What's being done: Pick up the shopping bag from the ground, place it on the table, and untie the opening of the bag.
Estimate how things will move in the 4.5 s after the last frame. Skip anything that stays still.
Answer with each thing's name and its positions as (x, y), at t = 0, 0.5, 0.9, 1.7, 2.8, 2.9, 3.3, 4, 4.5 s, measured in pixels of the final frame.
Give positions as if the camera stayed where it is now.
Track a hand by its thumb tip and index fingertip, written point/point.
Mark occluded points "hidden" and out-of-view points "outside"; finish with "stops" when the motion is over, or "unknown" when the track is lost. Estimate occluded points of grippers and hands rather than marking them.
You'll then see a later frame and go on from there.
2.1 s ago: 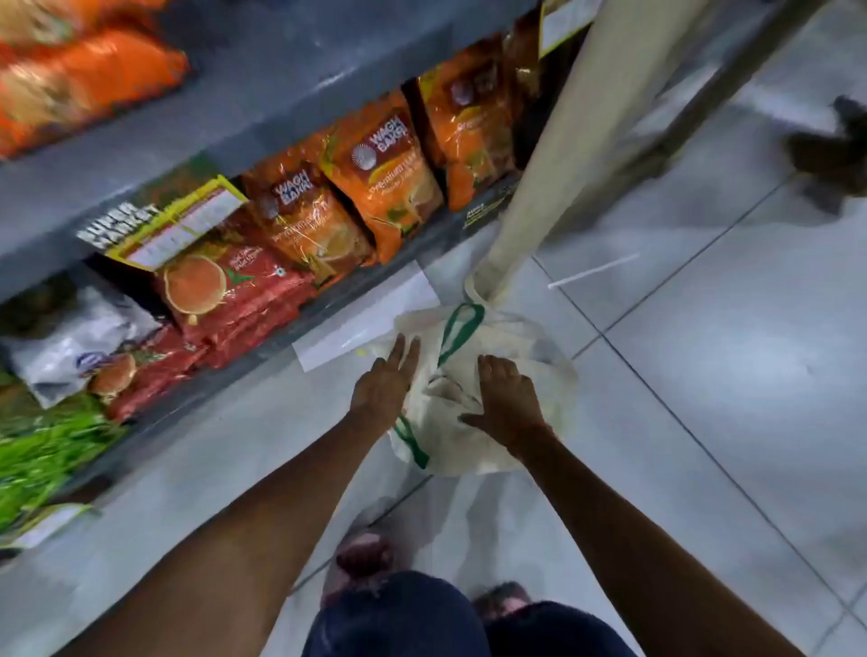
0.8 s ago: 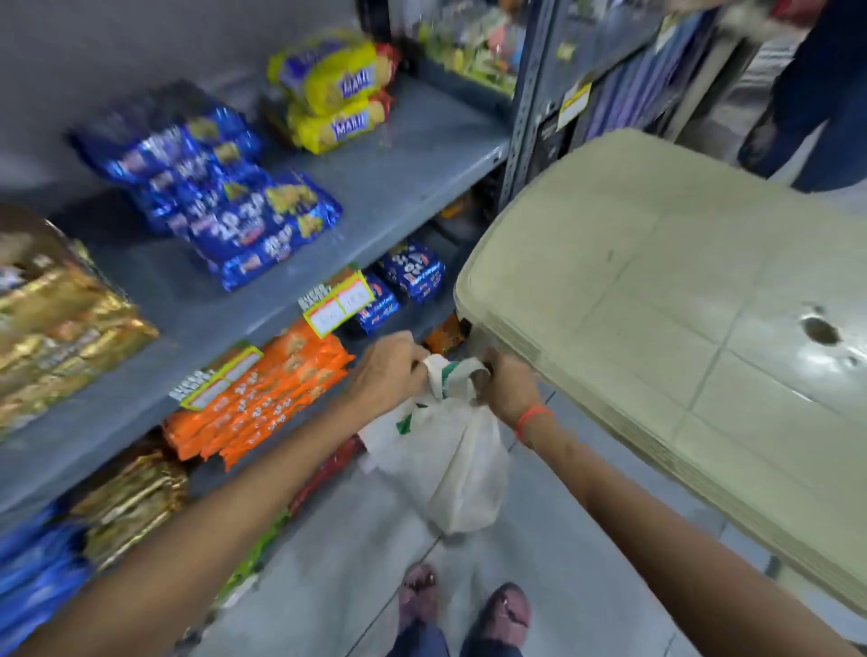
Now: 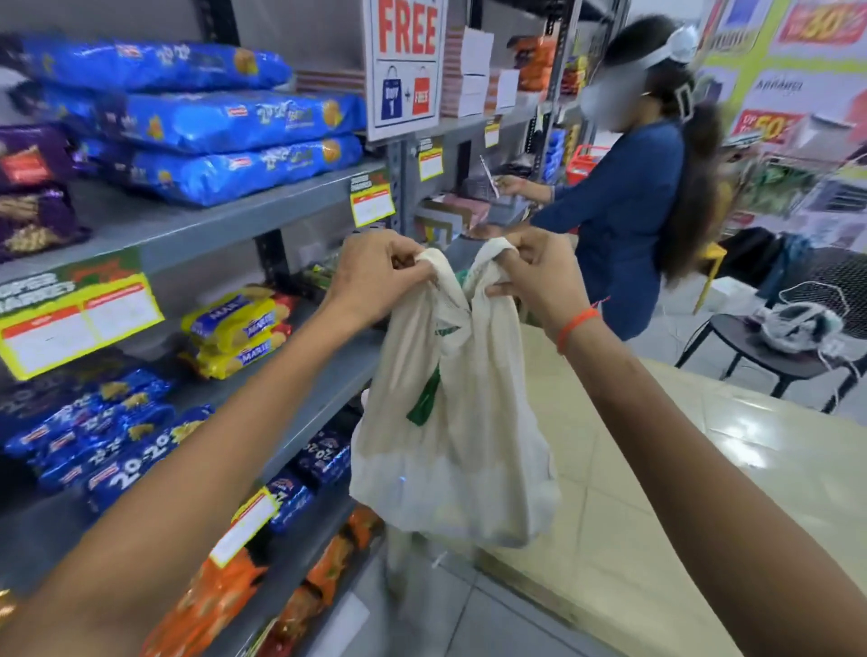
white cloth bag with green handles: (454, 420) (504, 391) (489, 424) (482, 418) (492, 417) (491, 426) (492, 427) (492, 425) (491, 420)
left hand: (426, 263)/(423, 272) (471, 308)/(459, 321) (464, 388)/(450, 386) (473, 371)/(464, 352) (431, 327)/(433, 334) (431, 339)/(423, 342) (476, 364)/(475, 367) (493, 362)/(493, 363) (467, 353)/(453, 339)
right hand: (503, 249)/(494, 256) (537, 306)/(536, 313) (529, 374)/(536, 369) (517, 404)/(532, 397) (551, 391)/(552, 397) (552, 392)/(553, 395) (519, 384)/(521, 386) (511, 398)/(512, 402) (550, 387)/(560, 376)

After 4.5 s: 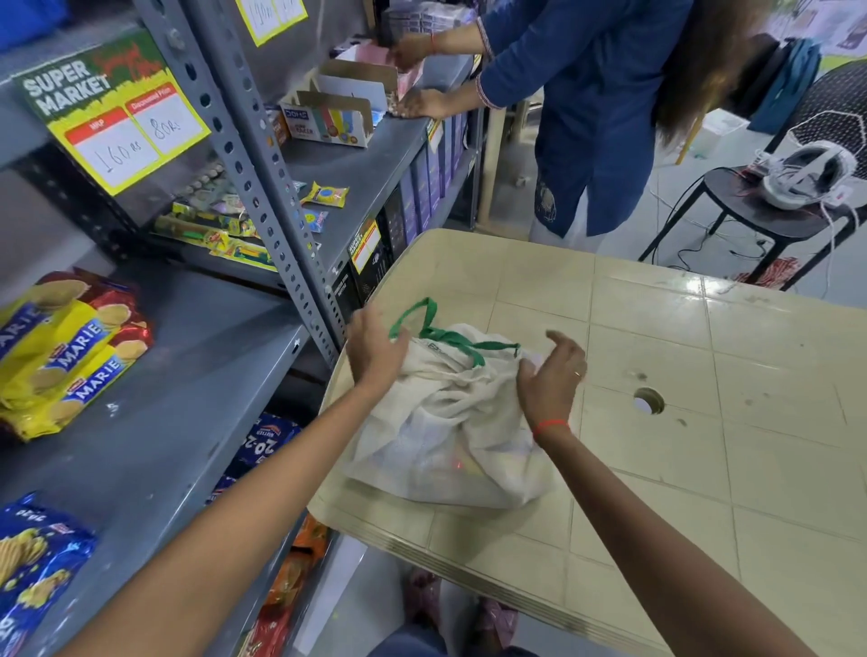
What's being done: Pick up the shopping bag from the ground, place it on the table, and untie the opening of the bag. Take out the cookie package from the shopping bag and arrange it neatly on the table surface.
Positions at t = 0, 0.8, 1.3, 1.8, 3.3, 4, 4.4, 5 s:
blue 20-20 cookie pack: hidden (427, 397) (427, 397) (438, 387) (433, 420) (420, 400) (521, 401) (645, 427)
left hand: (407, 327)/(386, 305) (372, 429)/(377, 357) (395, 415)/(425, 335) (416, 427)/(425, 348) (427, 369)/(402, 383) (409, 351)/(399, 384) (500, 383)/(497, 386) (608, 437)/(614, 416)
right hand: (526, 364)/(538, 343) (521, 441)/(553, 366) (497, 406)/(499, 373) (481, 398)/(492, 373) (444, 396)/(445, 406) (424, 386)/(439, 376) (544, 391)/(538, 395) (647, 432)/(643, 419)

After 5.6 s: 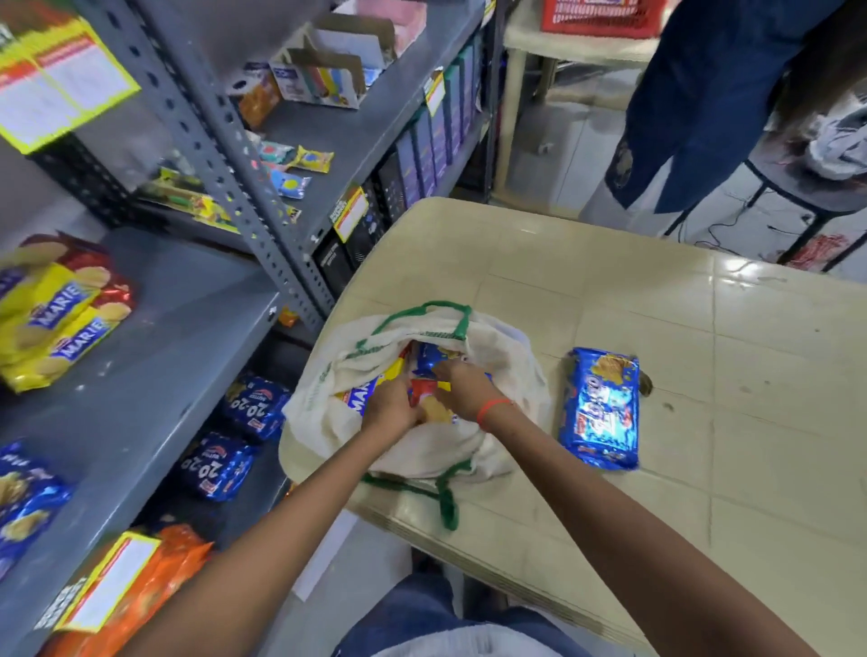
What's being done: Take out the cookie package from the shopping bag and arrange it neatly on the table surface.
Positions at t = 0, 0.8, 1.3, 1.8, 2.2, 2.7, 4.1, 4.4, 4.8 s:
blue 20-20 cookie pack: (433, 359) (433, 359) (433, 359) (433, 359) (433, 359) (443, 365) (467, 318) (618, 358) (706, 406)
yellow Marie biscuit pack: (433, 398) (447, 380) (564, 436) (587, 506) (581, 493) stops
left hand: (421, 405)/(413, 390) (412, 355)/(401, 343) (562, 440)/(554, 430) (594, 493)/(576, 461) (581, 484)/(569, 458) (435, 376)/(438, 364) (468, 321)/(459, 301) (601, 359)/(591, 340) (692, 425)/(696, 395)
right hand: (436, 390)/(440, 383) (423, 380)/(444, 337) (577, 389)/(574, 396) (598, 449)/(605, 454) (589, 444)/(617, 455) (455, 376)/(453, 371) (493, 305)/(491, 318) (627, 365)/(626, 369) (728, 426)/(731, 414)

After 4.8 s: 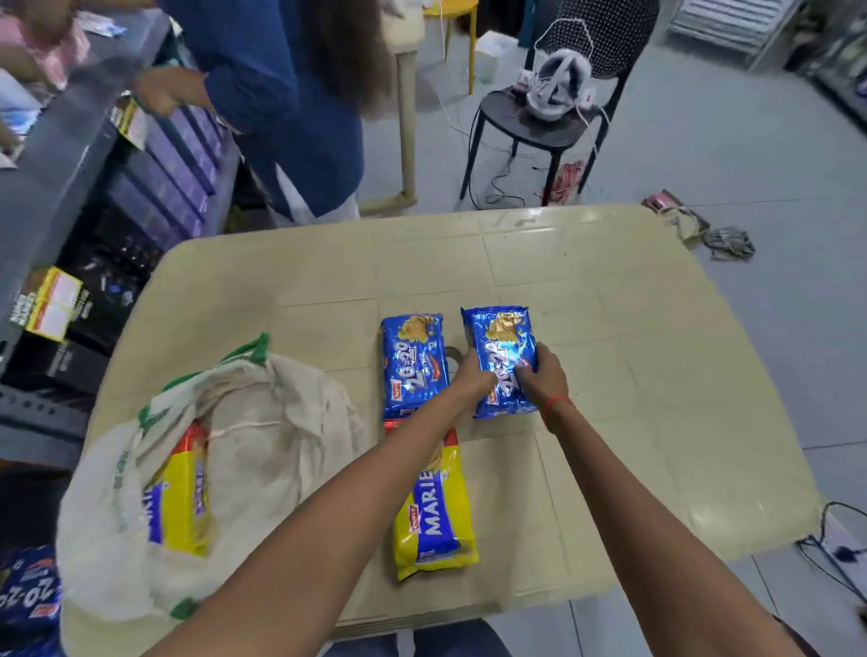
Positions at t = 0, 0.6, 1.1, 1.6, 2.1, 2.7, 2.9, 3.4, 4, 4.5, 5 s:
blue 20-20 cookie pack: (500, 360) (501, 366) (501, 366) (501, 366) (501, 366) (501, 366) (501, 366) (503, 365) (462, 331) (407, 348) (407, 345)
yellow Marie biscuit pack: (177, 494) (177, 494) (160, 489) (143, 491) (152, 431) (495, 463) (540, 491) (539, 497) (539, 497) (539, 497) (538, 489)
left hand: (494, 383)/(492, 353) (297, 418)/(306, 405) (152, 489)/(129, 448) (101, 492)/(103, 456) (76, 431)/(130, 432) (482, 460)/(478, 454) (520, 490)/(510, 465) (501, 430)/(485, 408) (472, 380)/(461, 358) (416, 400)/(408, 379) (502, 455)/(494, 451)
right hand: (521, 370)/(523, 357) (337, 375)/(337, 376) (177, 472)/(178, 468) (137, 496)/(176, 439) (171, 436)/(201, 400) (509, 434)/(506, 435) (550, 465)/(547, 460) (522, 417)/(536, 397) (504, 354)/(503, 334) (446, 377)/(449, 358) (529, 437)/(551, 423)

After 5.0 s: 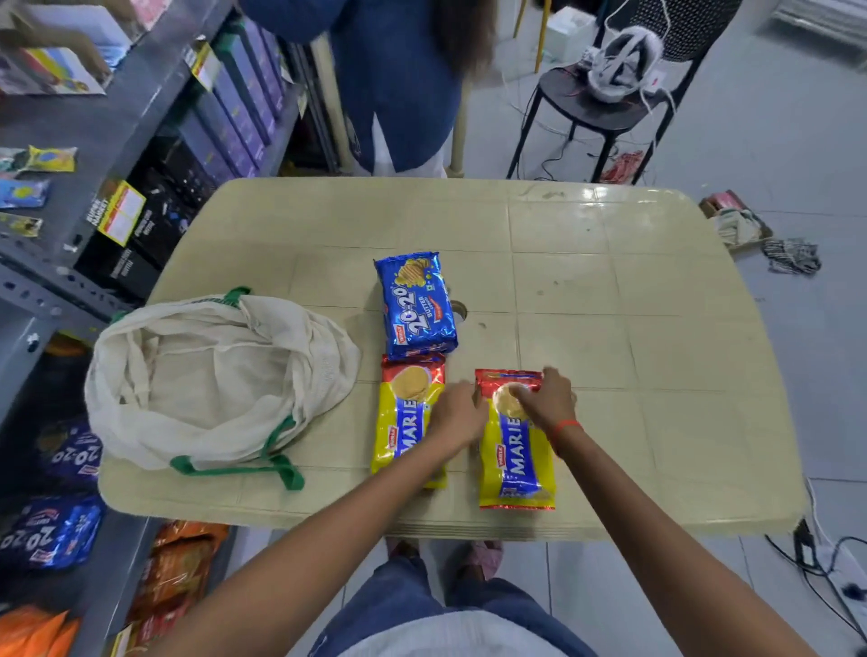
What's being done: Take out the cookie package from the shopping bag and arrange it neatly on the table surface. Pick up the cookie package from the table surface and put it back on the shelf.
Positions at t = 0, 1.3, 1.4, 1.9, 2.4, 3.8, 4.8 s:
yellow Marie biscuit pack: (409, 420) hidden hidden hidden hidden outside outside
yellow Marie biscuit pack: (515, 439) (415, 414) (412, 422) (409, 422) (302, 422) outside outside
left hand: (482, 397)/(477, 394) (413, 375)/(403, 377) (420, 382)/(414, 383) (363, 425)/(384, 451) (238, 441)/(280, 439) outside (110, 353)/(104, 357)
right hand: (512, 387)/(538, 381) (420, 428)/(420, 451) (410, 435)/(408, 460) (441, 371)/(446, 381) (337, 357)/(349, 377) outside (128, 290)/(158, 305)

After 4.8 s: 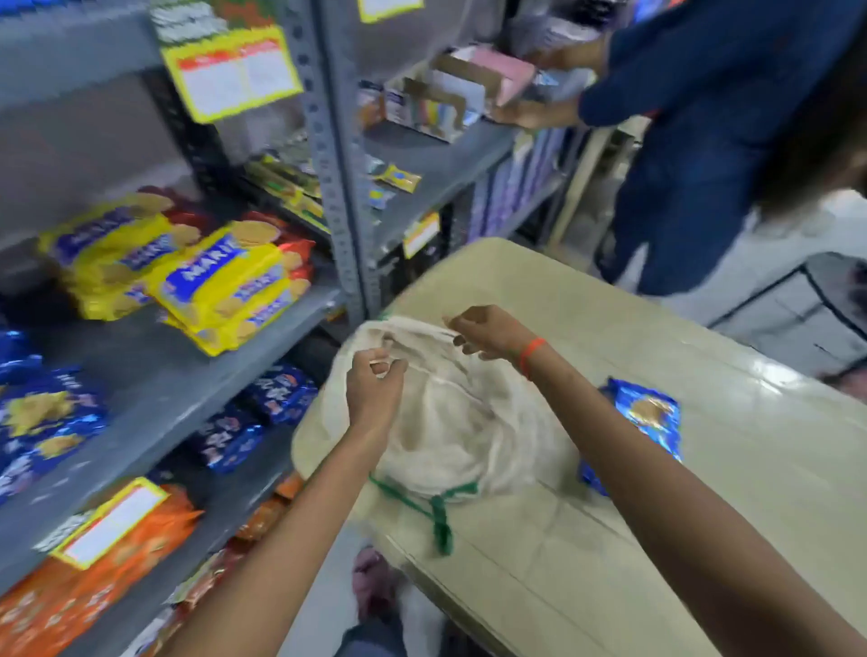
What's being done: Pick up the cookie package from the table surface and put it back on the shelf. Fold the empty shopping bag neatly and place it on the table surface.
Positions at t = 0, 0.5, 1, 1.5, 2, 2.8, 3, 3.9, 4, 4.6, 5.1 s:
blue 20-20 cookie pack: hidden hidden hidden hidden hidden (189, 417) (122, 426) (42, 441) stops
blue 20-20 cookie pack: (641, 423) (623, 443) (600, 446) (598, 449) (574, 397) (158, 375) (88, 394) outside (45, 395) stops
left hand: (402, 361)/(389, 357) (633, 415)/(597, 400) (667, 433)/(649, 384) (594, 425)/(569, 439) (562, 378)/(557, 391) outside outside outside (140, 333)/(136, 330) (374, 380)/(346, 354) (362, 344)/(348, 352)
right hand: (445, 321)/(451, 339) (667, 461)/(689, 466) (600, 466)/(598, 476) (684, 436)/(680, 446) (653, 373)/(647, 395) (110, 345)/(170, 379) (35, 353)/(104, 375) (134, 351)/(186, 386) (233, 354)/(271, 388) (512, 443)/(527, 444) (547, 424)/(551, 435)

